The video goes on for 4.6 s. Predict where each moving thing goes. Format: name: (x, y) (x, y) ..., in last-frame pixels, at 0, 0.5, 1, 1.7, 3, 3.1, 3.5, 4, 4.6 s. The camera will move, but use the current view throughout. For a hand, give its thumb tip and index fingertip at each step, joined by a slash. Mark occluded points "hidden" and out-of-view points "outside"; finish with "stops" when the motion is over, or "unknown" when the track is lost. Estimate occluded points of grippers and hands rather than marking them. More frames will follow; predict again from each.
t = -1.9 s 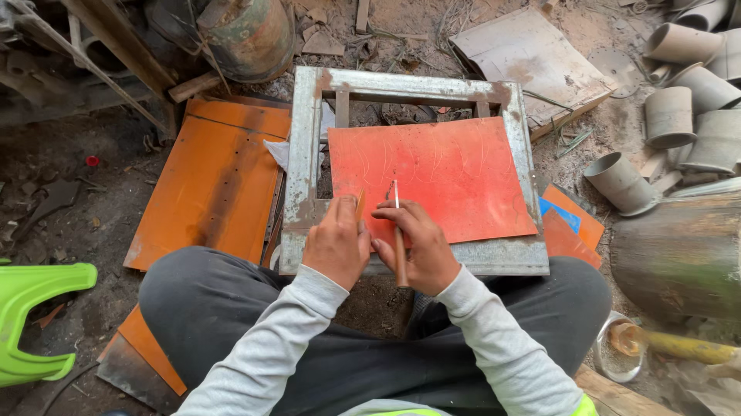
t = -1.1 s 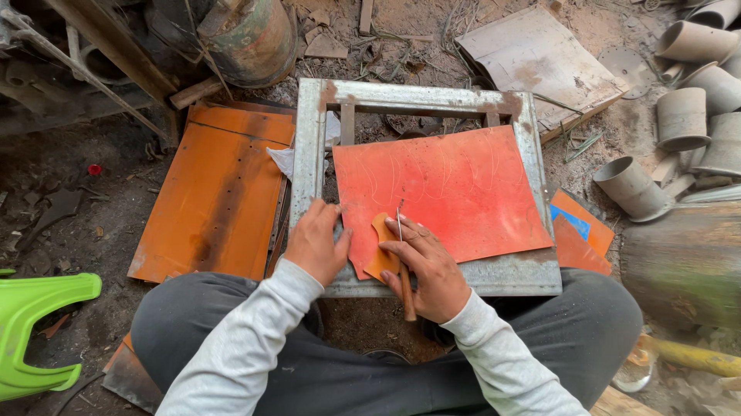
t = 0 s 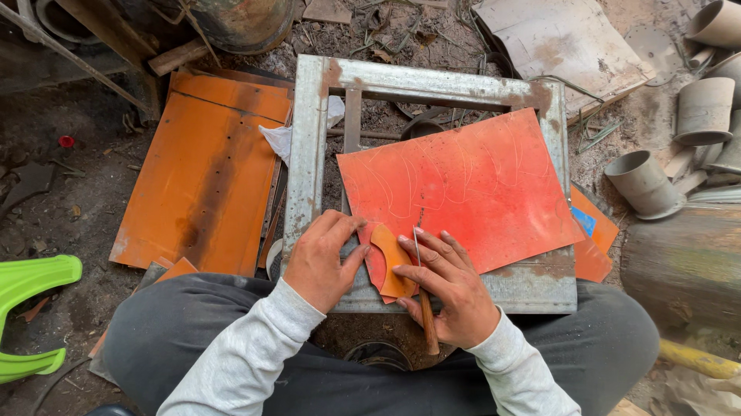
left hand: (364, 247)/(361, 221) (366, 243)/(364, 229) (364, 239)/(357, 228) (357, 242)/(351, 233) (360, 241)/(350, 238) stops
right hand: (401, 303)/(397, 268) (414, 305)/(403, 266) (417, 303)/(409, 274) (415, 300)/(406, 273) (413, 292)/(406, 272) stops

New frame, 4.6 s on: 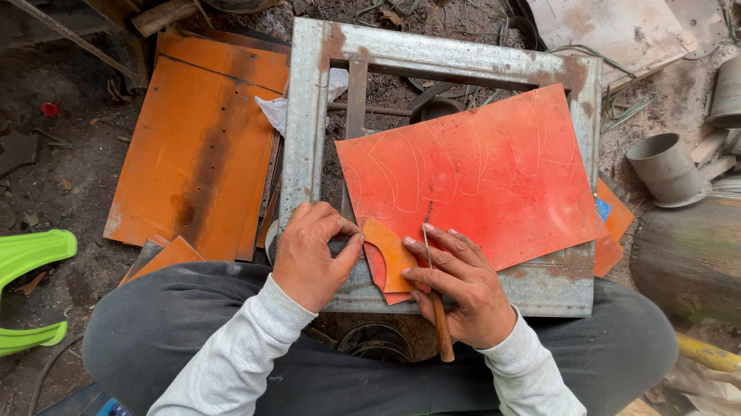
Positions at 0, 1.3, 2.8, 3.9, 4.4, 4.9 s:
wooden-handled scribing awl: (437, 302) (491, 229) (446, 296) (448, 213) (442, 219) (464, 364)
left hand: (358, 238)/(351, 237) (385, 285)/(387, 255) (384, 281)/(387, 254) (388, 282)/(385, 256) stops
right hand: (416, 293)/(409, 273) (459, 220)/(447, 217) (416, 295)/(422, 277) (415, 209)/(404, 211) (413, 215)/(398, 218) (443, 326)/(434, 319)

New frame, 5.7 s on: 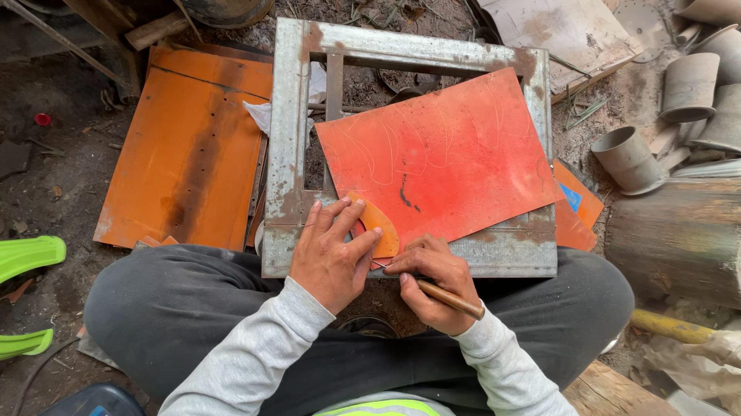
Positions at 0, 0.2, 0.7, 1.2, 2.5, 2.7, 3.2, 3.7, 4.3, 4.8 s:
small curved orange template: (381, 228) (380, 227) (356, 208) (356, 204) (358, 205) (356, 204) (365, 226) (380, 230) (378, 223) (423, 205)
wooden-handled scribing awl: (434, 291) (440, 297) (430, 169) (338, 144) (380, 191) (374, 191) (380, 241) (487, 220) (484, 219) (494, 231)
left hand: (370, 251)/(377, 229) (369, 255)/(375, 230) (389, 256)/(380, 225) (398, 249)/(389, 235) (387, 252)/(339, 204) (387, 255)/(335, 199) (383, 257)/(329, 194) (372, 257)/(367, 209) (353, 235)/(359, 217) (413, 222)/(406, 184)
right hand: (407, 279)/(392, 269) (415, 279)/(407, 271) (390, 181)/(390, 186) (323, 170)/(339, 172) (358, 218)/(373, 222) (356, 218)/(365, 218) (359, 237)/(347, 222) (456, 202)/(440, 201) (457, 206)/(440, 207) (470, 206)/(460, 198)

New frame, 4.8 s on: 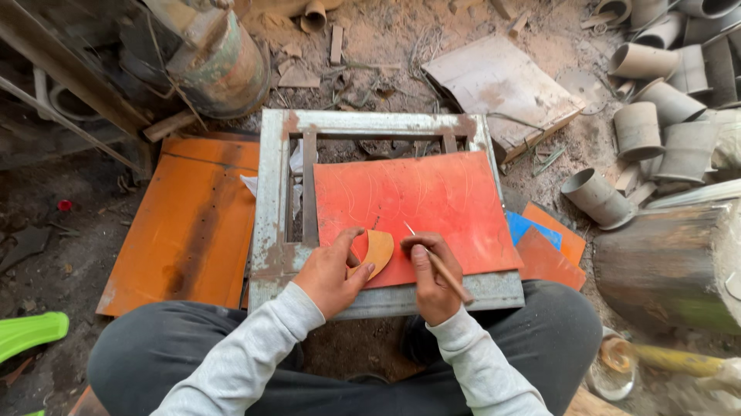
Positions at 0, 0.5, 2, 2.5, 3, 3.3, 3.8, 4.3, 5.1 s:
wooden-handled scribing awl: (441, 268) (396, 284) (403, 278) (402, 282) (403, 282) (401, 282) (402, 283) (402, 282) (434, 221)
left hand: (369, 267)/(361, 234) (316, 243)/(316, 220) (342, 250)/(343, 242) (342, 248)/(341, 241) (338, 250)/(342, 242) (341, 251)/(343, 244) (340, 251)/(342, 243) (340, 250)/(343, 243) (368, 291)/(367, 268)
right hand: (417, 247)/(408, 241) (367, 293)/(386, 246) (380, 293)/(374, 246) (378, 296)/(377, 260) (379, 296)/(377, 261) (379, 295)/(377, 261) (387, 298)/(376, 262) (388, 294)/(376, 262) (414, 215)/(402, 228)

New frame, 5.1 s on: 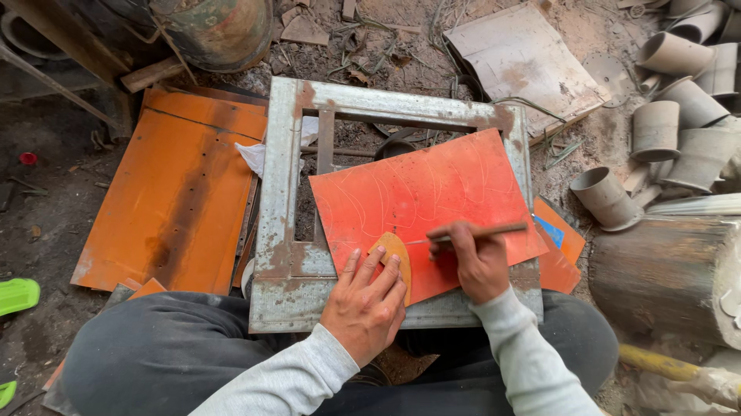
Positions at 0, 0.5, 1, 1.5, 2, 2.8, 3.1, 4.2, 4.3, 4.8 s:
small curved orange template: (396, 259) (400, 262) (403, 266) (405, 269) (402, 266) (379, 251) (379, 250) (393, 255) (392, 255) (395, 267)
wooden-handled scribing awl: (475, 233) (454, 221) (481, 355) (450, 368) (535, 374) (388, 190) (393, 191) (412, 241) (411, 240) (404, 239)
left hand: (396, 303)/(397, 278) (399, 304)/(400, 282) (400, 301)/(400, 280) (396, 304)/(403, 287) (395, 305)/(400, 286) (413, 301)/(411, 291) (412, 300)/(409, 292) (401, 306)/(381, 255) (401, 305)/(380, 254) (402, 306)/(377, 248)
right hand: (454, 225)/(436, 234) (423, 223)/(419, 225) (452, 335)/(440, 335) (424, 344)/(419, 334) (493, 339)/(487, 329) (374, 220)/(375, 219) (375, 221)/(377, 223) (396, 272)/(395, 266) (395, 271)/(394, 265) (391, 264)/(390, 256)

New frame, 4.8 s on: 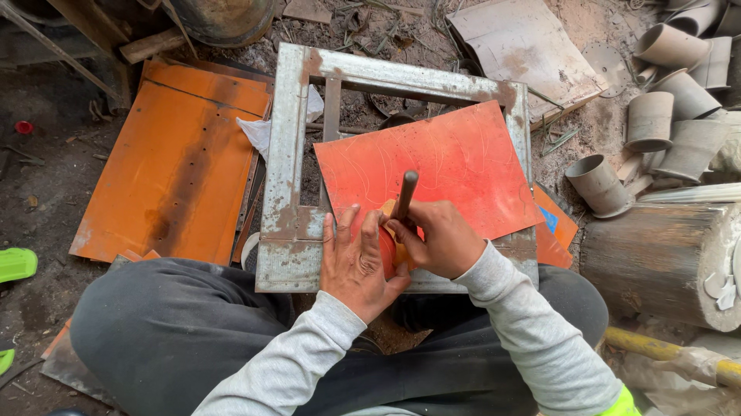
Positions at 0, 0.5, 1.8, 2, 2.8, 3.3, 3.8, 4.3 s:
small curved orange template: (395, 231) (400, 234) (432, 243) (426, 231) stops
wooden-handled scribing awl: (404, 202) (485, 239) (453, 273) (445, 279) (435, 284) (442, 283) stops
left hand: (402, 270)/(379, 211) (398, 263)/(379, 204) (417, 211)/(428, 206) (400, 194)/(408, 191) (396, 208)/(399, 200) (394, 208)/(398, 201) (393, 210)/(400, 202) (381, 205)/(401, 202)
right hand: (391, 227)/(390, 219) (446, 222)/(432, 213) (436, 260)/(447, 233) (426, 269)/(441, 239) (418, 271)/(426, 250) (421, 276)/(425, 248) stops

